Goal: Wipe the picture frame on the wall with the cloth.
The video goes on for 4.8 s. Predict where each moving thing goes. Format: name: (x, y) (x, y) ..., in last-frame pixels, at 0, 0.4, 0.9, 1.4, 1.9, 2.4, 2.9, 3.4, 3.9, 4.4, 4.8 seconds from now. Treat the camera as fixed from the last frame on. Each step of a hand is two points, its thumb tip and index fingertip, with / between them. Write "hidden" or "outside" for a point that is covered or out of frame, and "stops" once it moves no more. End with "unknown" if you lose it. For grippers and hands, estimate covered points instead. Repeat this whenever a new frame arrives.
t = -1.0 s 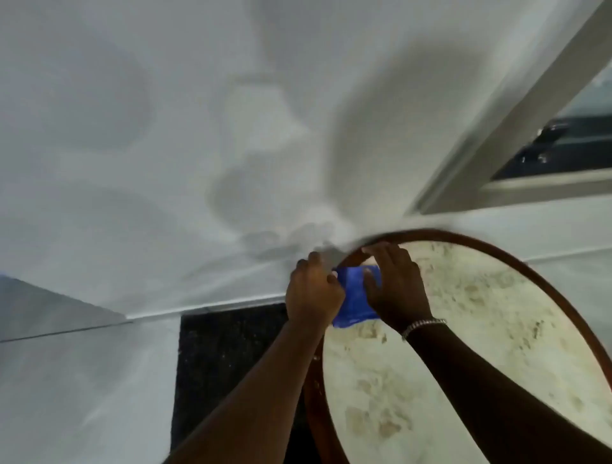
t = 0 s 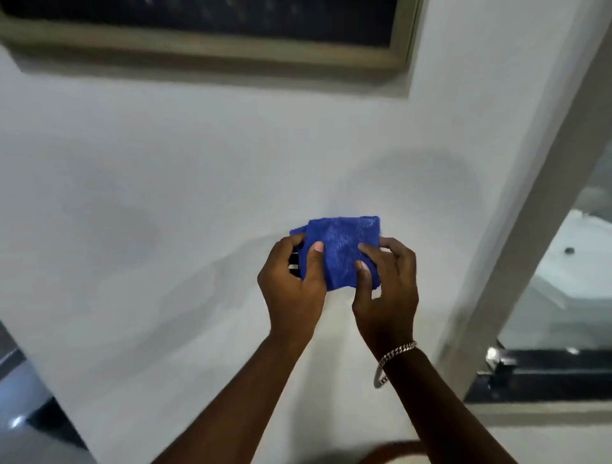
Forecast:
blue cloth: (340, 252) (325, 27) (302, 33) (307, 31) (272, 27) (268, 35) (238, 17) (200, 29) (189, 21) (143, 18) (133, 28)
left hand: (314, 246)/(309, 238) (277, 28)/outside outside outside outside outside outside outside outside outside outside
right hand: (366, 264)/(368, 247) (368, 53)/(373, 21) (302, 45)/(313, 28) (296, 34)/(316, 5) (260, 32)/(272, 7) (243, 37)/(273, 15) (189, 8)/outside (169, 34)/(200, 1) (142, 3)/outside (104, 8)/outside (98, 7)/(126, 6)

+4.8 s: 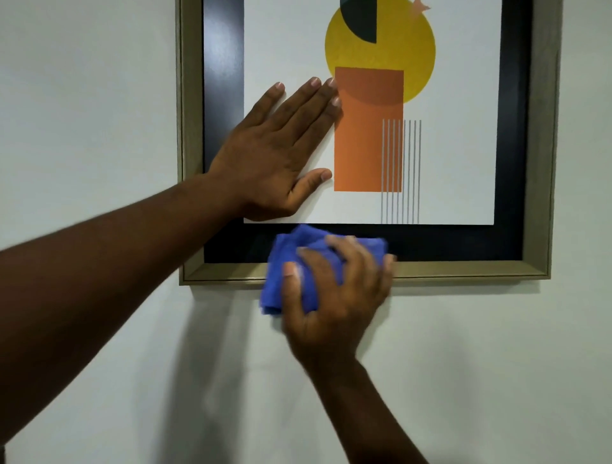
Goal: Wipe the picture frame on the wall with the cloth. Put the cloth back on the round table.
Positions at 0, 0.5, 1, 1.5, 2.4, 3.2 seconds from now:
blue cloth: (320, 269) (373, 268) (345, 270) (480, 266) (539, 342) outside
left hand: (327, 166)/(332, 94) (329, 167)/(330, 92) (328, 168)/(331, 94) (366, 191)/(343, 126) (502, 327)/(508, 305) outside
right hand: (299, 259)/(309, 249) (366, 249)/(363, 259) (331, 270)/(337, 248) (481, 265)/(470, 243) (540, 351)/(547, 328) outside

